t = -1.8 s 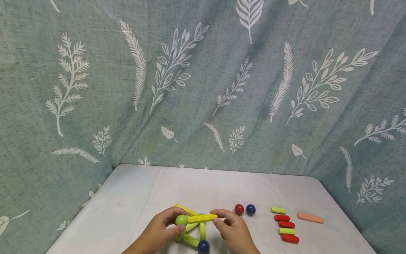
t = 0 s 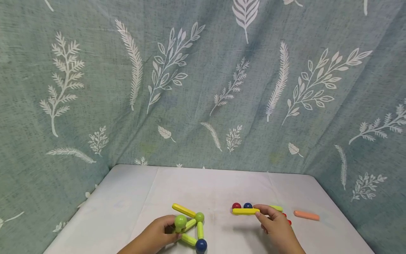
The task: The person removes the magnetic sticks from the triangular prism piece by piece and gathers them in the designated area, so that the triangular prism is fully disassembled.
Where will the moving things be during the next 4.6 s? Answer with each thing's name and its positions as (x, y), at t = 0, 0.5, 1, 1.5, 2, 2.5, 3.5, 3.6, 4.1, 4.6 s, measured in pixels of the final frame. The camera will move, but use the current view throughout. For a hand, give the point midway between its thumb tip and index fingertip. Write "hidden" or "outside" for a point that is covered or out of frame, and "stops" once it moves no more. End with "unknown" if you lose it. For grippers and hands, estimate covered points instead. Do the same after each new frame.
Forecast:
long yellow magnetic stick: (246, 211) (273, 208) (297, 212) (311, 222) stops
right hand: (246, 208) (273, 207) (297, 211) (311, 222) (316, 226) (318, 225) (242, 200) (233, 202) (204, 211) (183, 218)

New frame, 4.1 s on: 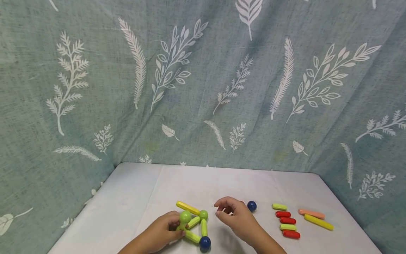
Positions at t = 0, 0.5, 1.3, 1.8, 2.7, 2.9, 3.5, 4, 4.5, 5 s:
green magnetic ball: (185, 217) (185, 217) (185, 217) (184, 217) (185, 216) (188, 215) (210, 208) (230, 212) (241, 215) (239, 217)
right hand: (207, 209) (186, 216) (176, 221) (176, 216) (177, 214) (180, 213) (201, 208) (221, 212) (232, 214) (232, 217)

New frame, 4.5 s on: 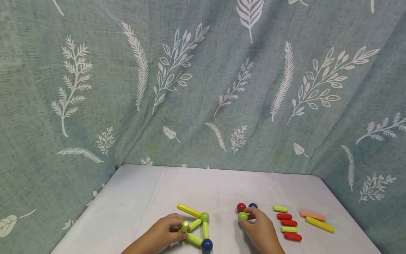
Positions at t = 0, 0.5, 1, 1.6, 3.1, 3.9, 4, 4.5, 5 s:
right hand: (233, 216) (233, 219) (234, 217) (207, 217) (190, 216) (189, 217) (190, 216) stops

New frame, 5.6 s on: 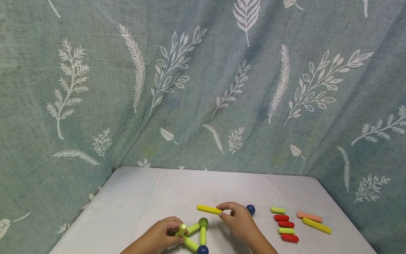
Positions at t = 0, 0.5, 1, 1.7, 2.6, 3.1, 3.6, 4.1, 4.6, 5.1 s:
long yellow magnetic stick: (210, 210) (240, 210) (269, 211) (294, 214) (313, 228) stops
right hand: (210, 211) (239, 212) (268, 213) (292, 216) (314, 233) (318, 235) (319, 232) (280, 215) (216, 229) (187, 222)

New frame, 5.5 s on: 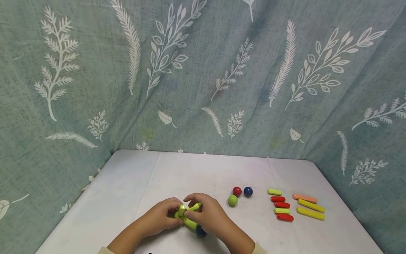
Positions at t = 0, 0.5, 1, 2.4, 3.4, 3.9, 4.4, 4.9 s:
short lime green magnetic stick: (181, 210) (182, 211) (184, 212) (206, 208) (250, 211) (271, 217) (286, 226) (289, 229)
right hand: (176, 207) (173, 213) (176, 214) (200, 208) (244, 211) (262, 217) (278, 226) (281, 230)

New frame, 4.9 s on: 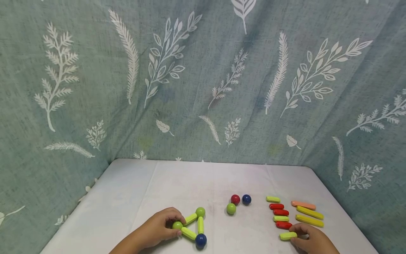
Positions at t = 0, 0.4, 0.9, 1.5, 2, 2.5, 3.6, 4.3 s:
right hand: (281, 237) (281, 236) (279, 228) (240, 228) (209, 232) (194, 236) (187, 239) (189, 240)

